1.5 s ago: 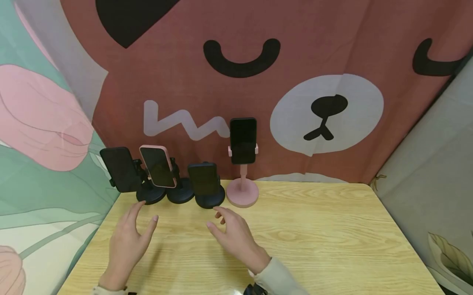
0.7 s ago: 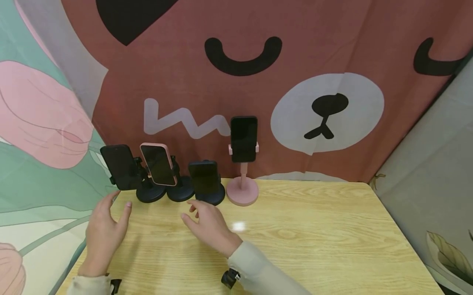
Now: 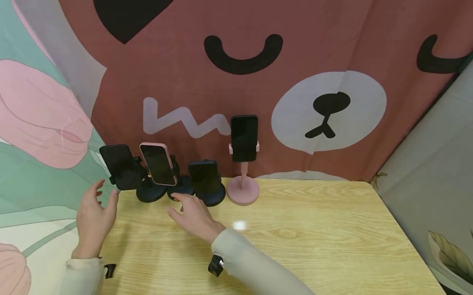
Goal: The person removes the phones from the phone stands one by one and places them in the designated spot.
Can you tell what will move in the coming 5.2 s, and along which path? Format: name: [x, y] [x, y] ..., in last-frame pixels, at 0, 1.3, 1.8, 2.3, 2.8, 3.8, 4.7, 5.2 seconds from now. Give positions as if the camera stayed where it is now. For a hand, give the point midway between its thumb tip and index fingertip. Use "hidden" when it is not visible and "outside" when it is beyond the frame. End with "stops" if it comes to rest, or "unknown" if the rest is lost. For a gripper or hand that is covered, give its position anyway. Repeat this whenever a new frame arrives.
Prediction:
black smartphone: [120, 167] [122, 167] [124, 175] [128, 188] [128, 189] [141, 193] [173, 197] [199, 201]
black phone stand with round base and wide clamp: [145, 183] [145, 183] [145, 193] [146, 208] [146, 214] [162, 221] [189, 228] [206, 231]
left hand: [109, 185] [115, 177] [116, 188] [118, 202] [118, 201] [127, 209] [162, 211] [187, 213]
right hand: [168, 201] [148, 198] [150, 194] [150, 195] [152, 197] [167, 203] [197, 211] [219, 214]

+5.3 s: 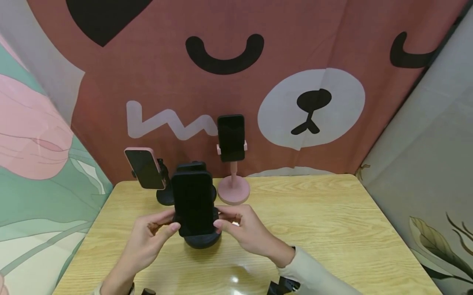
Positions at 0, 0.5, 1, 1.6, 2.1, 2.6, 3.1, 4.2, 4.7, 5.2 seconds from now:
black smartphone: [194, 203] [217, 202] [232, 202] [236, 201] [238, 206] stops
black phone stand with round base and wide clamp: [201, 233] [219, 229] [230, 227] [236, 225] [237, 226] [236, 227] [236, 226] [235, 226] hidden hidden
left hand: [182, 216] [205, 214] [219, 212] [224, 211] [226, 216] stops
right hand: [214, 215] [234, 213] [247, 211] [253, 211] [253, 215] [254, 215] [260, 209] [238, 189] [211, 194] [208, 194]

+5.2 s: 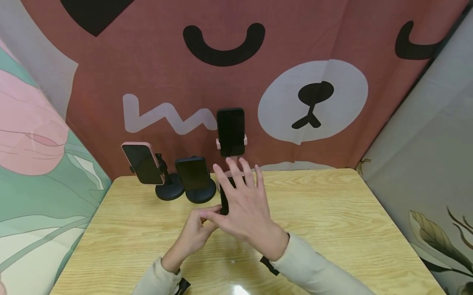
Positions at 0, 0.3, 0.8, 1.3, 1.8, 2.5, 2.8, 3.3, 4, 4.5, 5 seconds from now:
right hand: [208, 190] [211, 194] [214, 193] [218, 193] [218, 194] [219, 194] [220, 194] [221, 196] [221, 201] [221, 202] [220, 198]

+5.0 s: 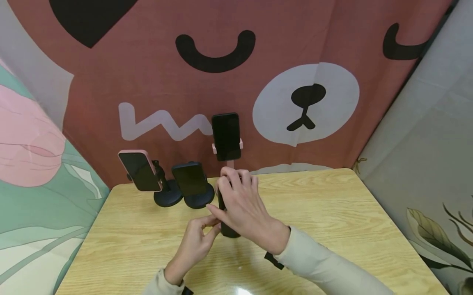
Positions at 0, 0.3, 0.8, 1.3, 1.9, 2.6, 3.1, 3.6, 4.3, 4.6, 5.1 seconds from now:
black smartphone: [233, 203] [235, 202] [249, 203] [264, 205] [294, 205] [315, 203] [322, 201] [329, 200] [339, 206] [344, 209] [353, 213]
right hand: [216, 201] [216, 196] [227, 194] [246, 193] [278, 191] [300, 188] [307, 187] [313, 188] [324, 193] [327, 195] [335, 199]

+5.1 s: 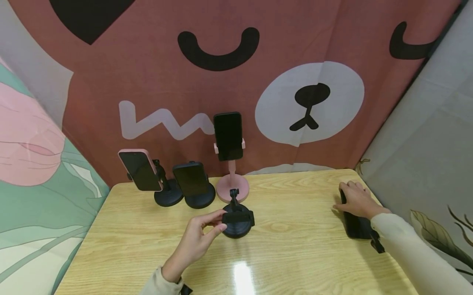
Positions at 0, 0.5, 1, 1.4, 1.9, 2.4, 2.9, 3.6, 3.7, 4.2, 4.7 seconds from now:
black smartphone: [356, 215] [359, 217] [357, 222] [357, 224] stops
black phone stand with round base and wide clamp: [236, 218] [237, 218] [237, 218] [237, 218] [237, 218] [237, 218] [238, 218] [230, 221] [227, 222] [216, 225] [203, 226]
left hand: [228, 218] [229, 218] [229, 218] [228, 218] [228, 218] [229, 218] [237, 219] [224, 225] [222, 225] [208, 230] [190, 231]
right hand: [338, 200] [339, 205] [335, 210] [335, 213] [333, 209] [328, 198] [327, 195] [323, 193] [322, 193] [311, 194] [300, 196]

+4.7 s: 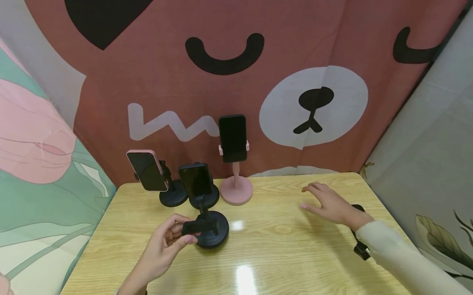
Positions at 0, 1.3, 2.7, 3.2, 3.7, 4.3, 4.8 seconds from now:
black phone stand with round base and wide clamp: [207, 225] [161, 216] [128, 193] [131, 191] stops
left hand: [194, 230] [139, 220] [108, 192] [111, 188] [110, 183] [105, 185] [96, 189]
right hand: [304, 199] [284, 206] [282, 211] [282, 212] [280, 213] [276, 212] [269, 213]

